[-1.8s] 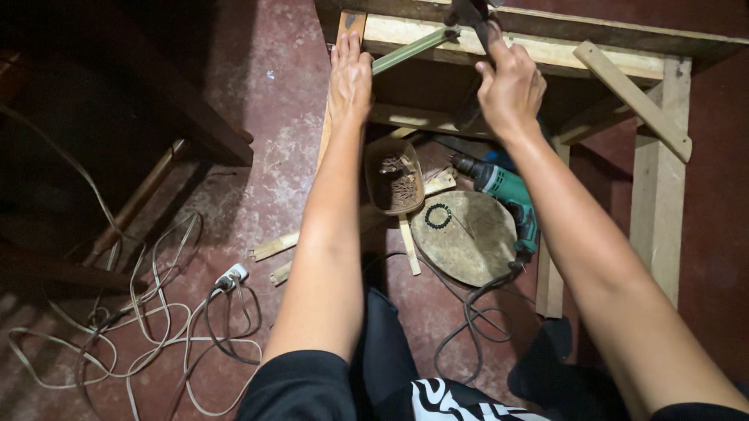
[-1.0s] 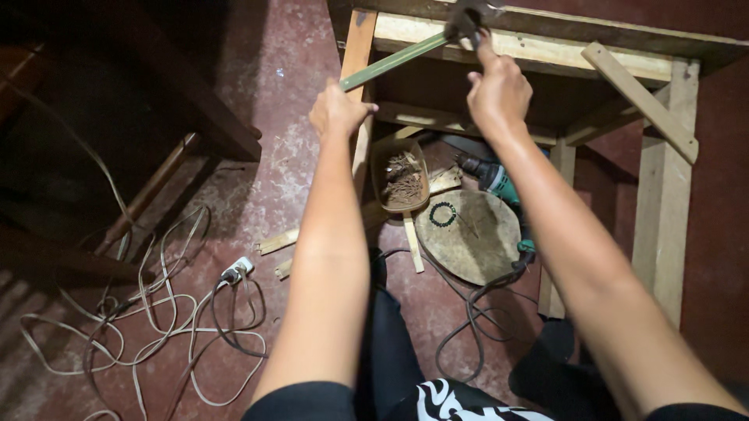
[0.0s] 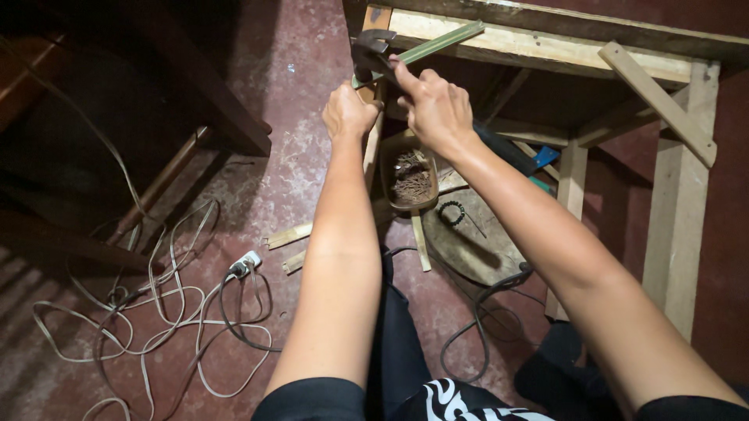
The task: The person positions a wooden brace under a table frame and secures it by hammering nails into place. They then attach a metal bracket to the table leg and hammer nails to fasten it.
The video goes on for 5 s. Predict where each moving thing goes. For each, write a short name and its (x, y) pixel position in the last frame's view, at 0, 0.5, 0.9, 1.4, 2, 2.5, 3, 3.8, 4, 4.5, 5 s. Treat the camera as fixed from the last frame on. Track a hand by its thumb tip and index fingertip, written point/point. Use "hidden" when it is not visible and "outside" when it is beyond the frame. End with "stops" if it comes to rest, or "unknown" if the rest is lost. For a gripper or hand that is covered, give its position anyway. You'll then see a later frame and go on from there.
claw hammer with dark handle: (404, 77) (406, 80) (405, 96) (408, 91) (407, 92) (407, 89) (401, 97) (404, 90) (397, 95) stops
right hand: (406, 95)/(394, 63) (407, 97)/(397, 68) (409, 114)/(394, 82) (412, 113)/(395, 77) (408, 110)/(396, 78) (406, 109)/(405, 63) (399, 109)/(392, 73) (398, 105)/(392, 67) (397, 106)/(386, 71) (398, 110)/(388, 74) (401, 111)/(390, 75)

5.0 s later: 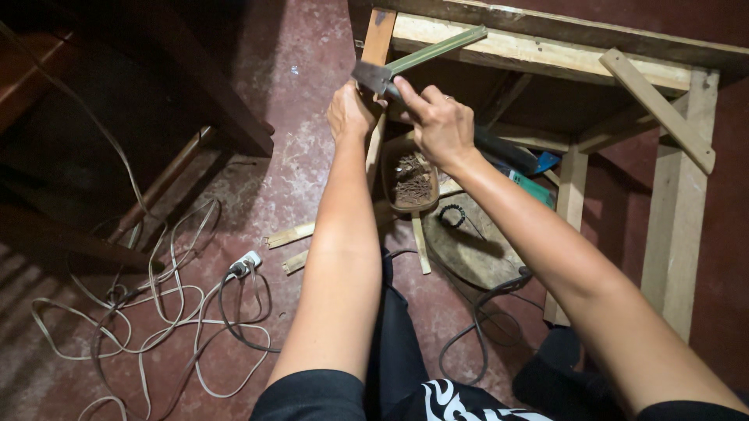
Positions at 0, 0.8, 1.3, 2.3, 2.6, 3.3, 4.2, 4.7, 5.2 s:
claw hammer with dark handle: (406, 101) (407, 100) (409, 99) (427, 91) (461, 70) (465, 73) (469, 76) (487, 66) (554, 71)
left hand: (384, 103)/(362, 89) (384, 103)/(364, 87) (385, 103)/(363, 90) (385, 99)/(357, 78) (374, 88)/(389, 42) (345, 37)/(344, 33) (368, 46)/(368, 54) (410, 48)/(408, 24) (476, 73)/(479, 37)
right hand: (405, 114)/(395, 79) (403, 115)/(396, 80) (406, 112)/(399, 77) (423, 105)/(421, 70) (459, 92)/(468, 62) (462, 98)/(471, 68) (463, 99)/(474, 66) (478, 91)/(495, 53) (538, 94)/(564, 55)

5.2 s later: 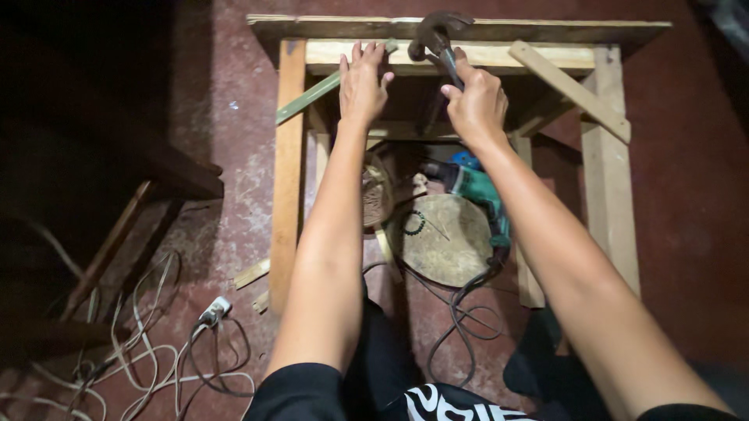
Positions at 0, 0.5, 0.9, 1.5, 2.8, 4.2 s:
claw hammer with dark handle: (452, 64) (509, 72) (553, 81) (567, 80) (566, 81) (462, 205)
left hand: (389, 77)/(382, 44) (427, 79)/(423, 49) (449, 86)/(450, 53) (459, 81)/(477, 50) (425, 89)/(452, 58) (385, 179)/(382, 140)
right hand: (445, 88)/(457, 48) (498, 92)/(517, 61) (538, 106)/(564, 72) (553, 100)/(577, 68) (551, 105)/(581, 69) (461, 204)/(463, 193)

